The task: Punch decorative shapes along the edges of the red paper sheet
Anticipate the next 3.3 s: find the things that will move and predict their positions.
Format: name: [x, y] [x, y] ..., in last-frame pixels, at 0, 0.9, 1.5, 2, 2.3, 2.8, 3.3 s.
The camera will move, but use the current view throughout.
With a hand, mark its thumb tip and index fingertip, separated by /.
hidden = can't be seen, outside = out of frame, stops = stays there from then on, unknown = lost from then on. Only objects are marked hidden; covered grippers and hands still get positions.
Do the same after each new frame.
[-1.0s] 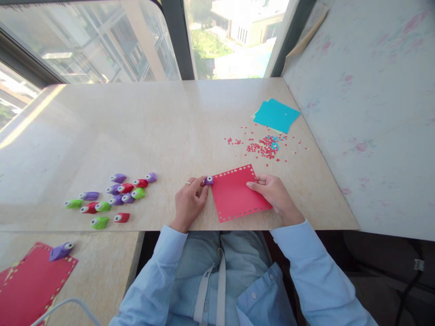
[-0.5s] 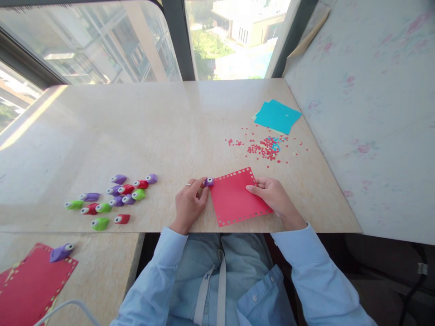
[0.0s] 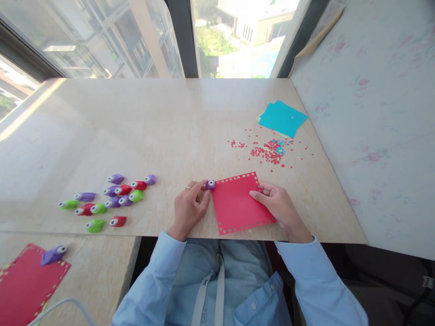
left hand: [207, 192]/[208, 182] [207, 189]/[207, 184] [201, 184]/[198, 178] [215, 179]/[203, 194] [214, 181]/[204, 193] [215, 184]/[205, 191] [216, 183]/[206, 187]

